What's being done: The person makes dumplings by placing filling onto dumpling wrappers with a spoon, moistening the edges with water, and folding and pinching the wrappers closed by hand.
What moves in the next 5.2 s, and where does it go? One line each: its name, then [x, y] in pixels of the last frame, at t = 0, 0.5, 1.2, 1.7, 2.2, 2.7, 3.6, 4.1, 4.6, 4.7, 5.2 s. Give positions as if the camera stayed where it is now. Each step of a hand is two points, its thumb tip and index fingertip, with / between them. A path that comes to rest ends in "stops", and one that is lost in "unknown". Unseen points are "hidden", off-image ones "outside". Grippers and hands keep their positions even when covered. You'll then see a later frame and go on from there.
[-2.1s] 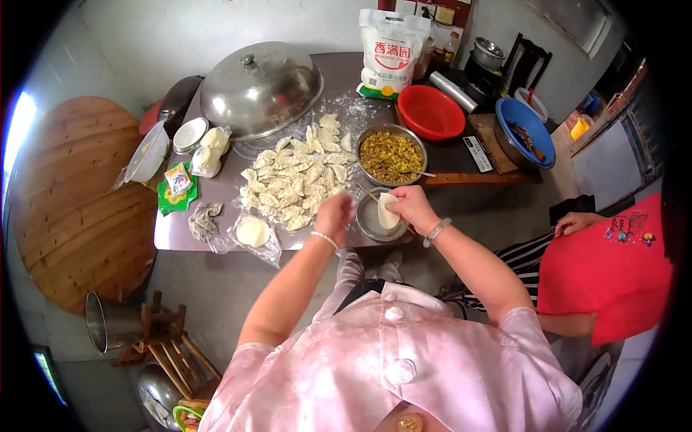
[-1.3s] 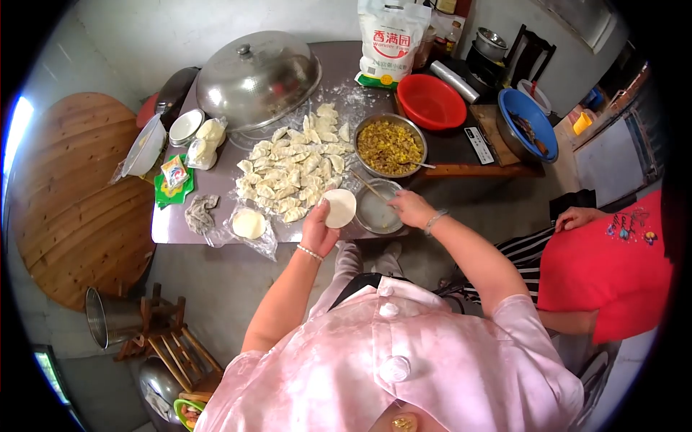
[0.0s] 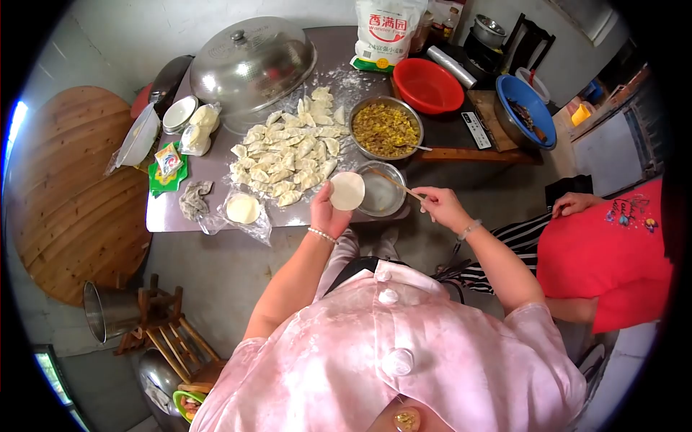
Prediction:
round dumpling wrapper: [346, 191] [361, 190] [365, 188] [350, 194] [370, 183] [356, 181] [346, 184] [355, 178] [352, 177] [351, 178] [338, 184]
wooden chopstick: [403, 188] [394, 190] [381, 193] [400, 190] [411, 195] [400, 195] [365, 167] [381, 197] [384, 193] [384, 197] [399, 191]
left hand: [328, 181]/[345, 172] [343, 179]/[363, 171] [342, 173]/[369, 166] [327, 182]/[352, 172] [343, 167]/[371, 162] [330, 168]/[359, 161] [318, 174]/[349, 166] [316, 165]/[356, 157] [312, 168]/[353, 159] [311, 167]/[352, 159] [301, 174]/[338, 164]
right hand: [422, 204]/[412, 193] [420, 214]/[411, 201] [415, 217]/[406, 205] [422, 202]/[417, 199] [431, 204]/[423, 198] [429, 213]/[424, 204] [402, 182]/[395, 175] [415, 205]/[407, 198] [417, 206]/[409, 198] [418, 205]/[410, 199] [421, 198]/[414, 194]

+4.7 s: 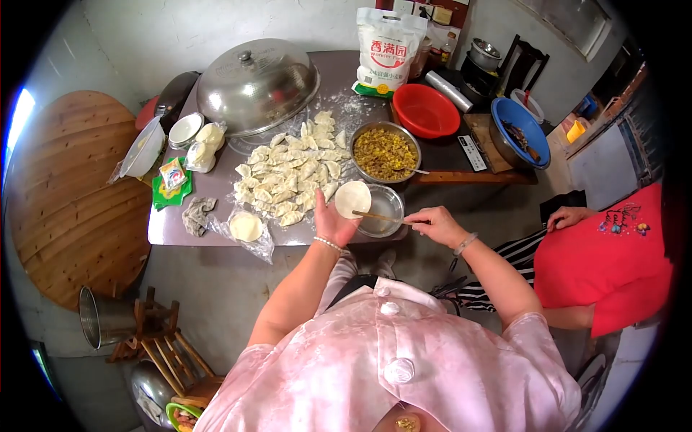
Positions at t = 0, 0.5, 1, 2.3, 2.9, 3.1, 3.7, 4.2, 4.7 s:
round dumpling wrapper: [353, 200] [340, 205] [355, 209] [343, 210] [350, 210] [353, 209] hidden hidden hidden
wooden chopstick: [384, 218] [397, 212] [397, 210] [399, 212] [383, 213] [393, 222] stops
left hand: [315, 189]/[354, 182] [305, 195]/[340, 186] [321, 196]/[355, 189] [307, 197]/[346, 190] [315, 196]/[352, 190] [319, 194]/[356, 188] unknown
right hand: [415, 226]/[408, 219] [418, 219]/[412, 215] [422, 225]/[416, 217] [413, 220]/[408, 212] [390, 212]/[386, 204] [408, 195]/[404, 188] [416, 168]/[414, 168] [413, 168]/[408, 171] [412, 172]/[408, 174]

